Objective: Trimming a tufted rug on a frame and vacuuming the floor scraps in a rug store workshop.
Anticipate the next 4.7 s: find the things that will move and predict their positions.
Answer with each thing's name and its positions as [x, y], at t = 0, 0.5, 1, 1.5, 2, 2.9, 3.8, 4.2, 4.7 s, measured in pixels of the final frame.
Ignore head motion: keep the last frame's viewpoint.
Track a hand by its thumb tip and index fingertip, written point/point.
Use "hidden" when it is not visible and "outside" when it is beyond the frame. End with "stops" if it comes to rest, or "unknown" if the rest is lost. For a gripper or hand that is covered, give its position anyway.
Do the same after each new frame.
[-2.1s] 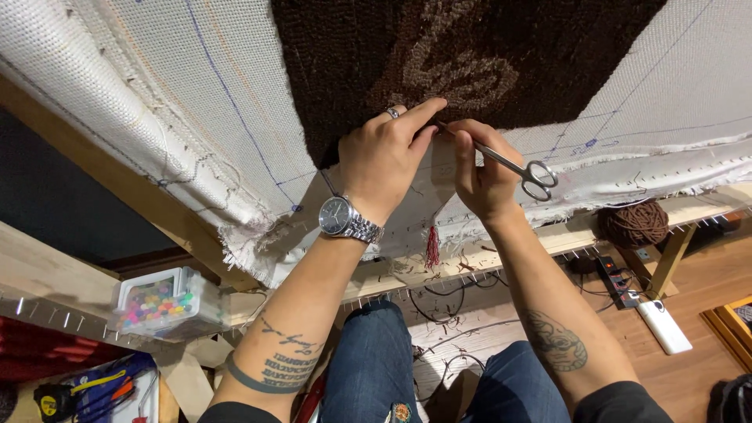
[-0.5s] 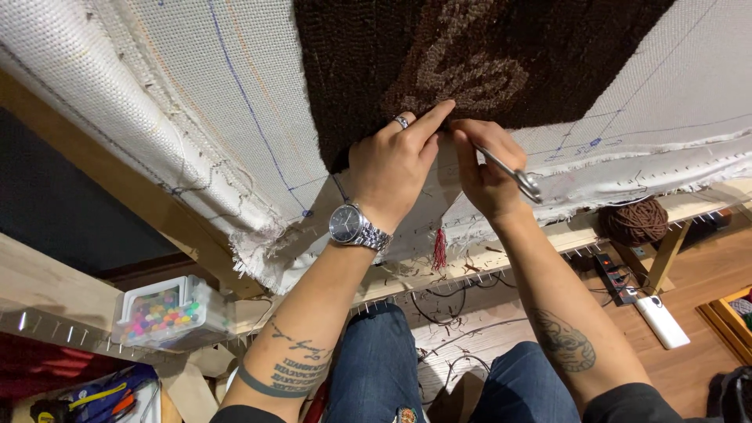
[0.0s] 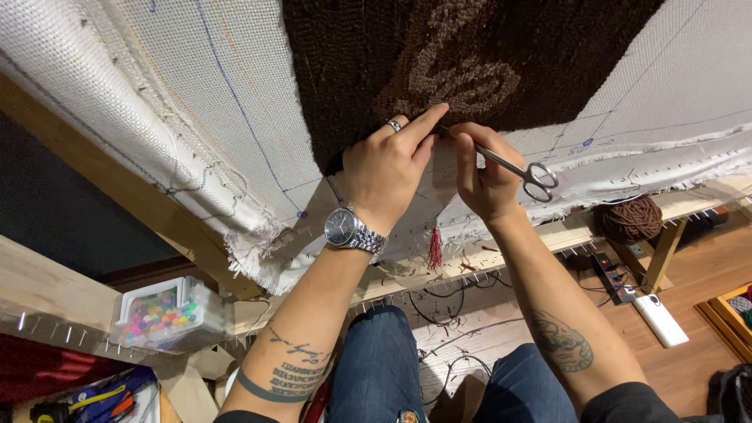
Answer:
silver metal scissors: [509, 166] [569, 136] [557, 247] [554, 240] [553, 242] hidden hidden hidden hidden
left hand: [433, 134]/[441, 101] [433, 146]/[441, 105] [451, 257]/[453, 244] [458, 291]/[460, 281] [489, 303]/[494, 293] outside/[714, 352] unknown
right hand: [464, 133]/[460, 130] [518, 126]/[484, 128] [563, 244]/[567, 240] [564, 248]/[570, 239] [572, 251]/[568, 234] outside unknown

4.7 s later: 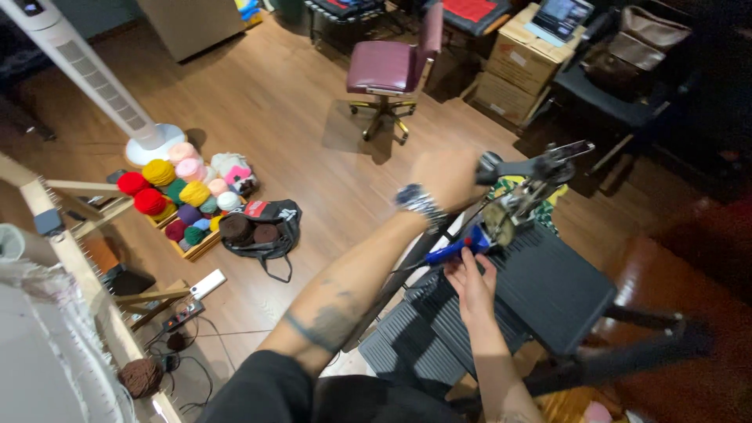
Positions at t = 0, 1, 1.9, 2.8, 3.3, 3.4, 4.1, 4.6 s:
tufting gun with blue handle: [512, 207] [44, 225] outside outside outside outside outside outside
left hand: [485, 187]/[469, 175] [30, 300]/[41, 310] outside outside outside outside outside outside
right hand: [464, 253]/[475, 253] [91, 200]/[116, 206] outside outside outside outside outside outside

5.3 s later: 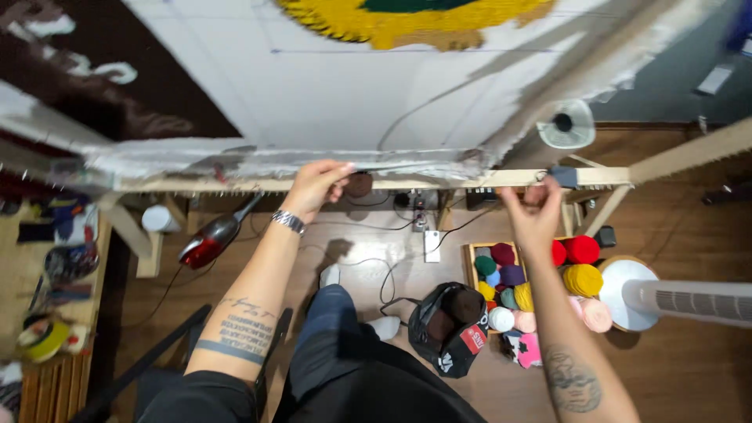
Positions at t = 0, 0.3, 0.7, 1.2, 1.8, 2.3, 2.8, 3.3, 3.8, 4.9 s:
red handheld vacuum with grey hose: [211, 241] [211, 241] [211, 241] [211, 241] [211, 241] [211, 241] [211, 241] [211, 241] [229, 239] [255, 294]
left hand: [349, 166]/[352, 172] [242, 217]/[244, 212] [202, 260]/[212, 269] [229, 302]/[240, 305] [264, 276]/[269, 273] [267, 274]/[272, 278] [262, 284]/[265, 287] [234, 262]/[229, 261] [226, 250]/[207, 246] [254, 288]/[234, 294]
right hand: [506, 191]/[540, 178] [429, 246]/[441, 245] [347, 246]/[355, 247] [302, 250]/[307, 248] [312, 295]/[312, 297] [298, 300]/[295, 300] [285, 271]/[285, 276] [308, 258]/[305, 242] [313, 249]/[308, 237] [333, 217]/[334, 216]

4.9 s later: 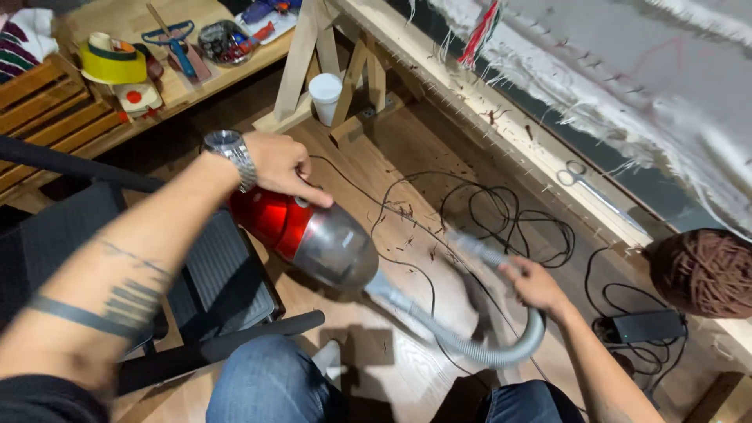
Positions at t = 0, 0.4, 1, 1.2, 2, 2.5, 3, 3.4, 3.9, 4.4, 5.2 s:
red handheld vacuum with grey hose: [305, 233] [375, 247] [382, 245] [375, 262] [367, 223] [353, 210] [332, 210] [332, 240] [285, 241] [270, 239] [260, 238]
left hand: [315, 212]/[282, 189] [379, 216]/[343, 216] [379, 221]/[336, 211] [377, 212]/[333, 218] [335, 168]/[304, 186] [320, 166]/[285, 177] [310, 165]/[281, 172] [336, 207]/[307, 199] [291, 226]/[267, 208] [273, 221]/[250, 203] [250, 219]/[222, 200]
right hand: [509, 260]/[506, 262] [597, 217]/[609, 191] [616, 173]/[634, 155] [596, 165]/[610, 147] [461, 82]/[473, 70] [427, 66]/[430, 59] [430, 167]/[450, 167] [446, 327]/[451, 332] [399, 319]/[410, 326] [371, 349]/[377, 352] [365, 306]/[368, 299]

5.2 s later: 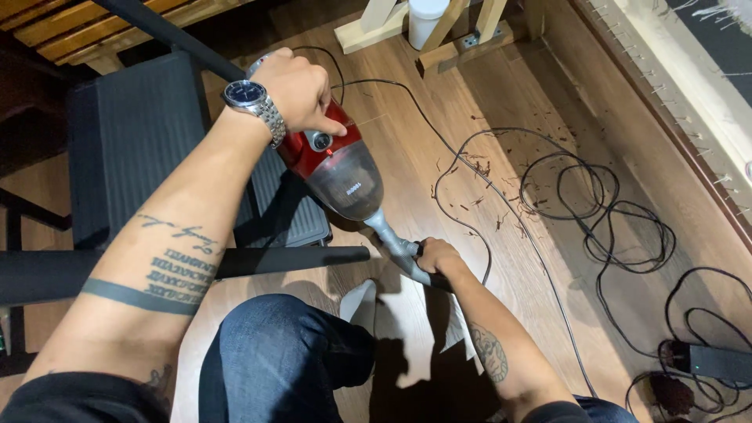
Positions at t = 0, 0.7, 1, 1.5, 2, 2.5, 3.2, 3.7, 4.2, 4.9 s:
red handheld vacuum with grey hose: [330, 161] [334, 160] [336, 146] [350, 133] [339, 139] [346, 140] [345, 181] [359, 175] [353, 149] [367, 138]
left hand: [341, 136]/[315, 108] [344, 131]/[315, 123] [338, 104]/[314, 109] [337, 94]/[321, 113] [330, 97]/[314, 114] [335, 99]/[309, 120] [350, 144]/[325, 145] [368, 143]/[350, 139] [364, 121]/[343, 119] [374, 112]/[357, 118]
right hand: [422, 260]/[425, 253] [441, 214]/[444, 201] [461, 191]/[468, 187] [362, 238]/[360, 236] [407, 213]/[402, 217] [542, 191]/[518, 187] [496, 249]/[495, 234] [463, 219]/[470, 210] [412, 144]/[422, 142] [494, 133]/[502, 134]

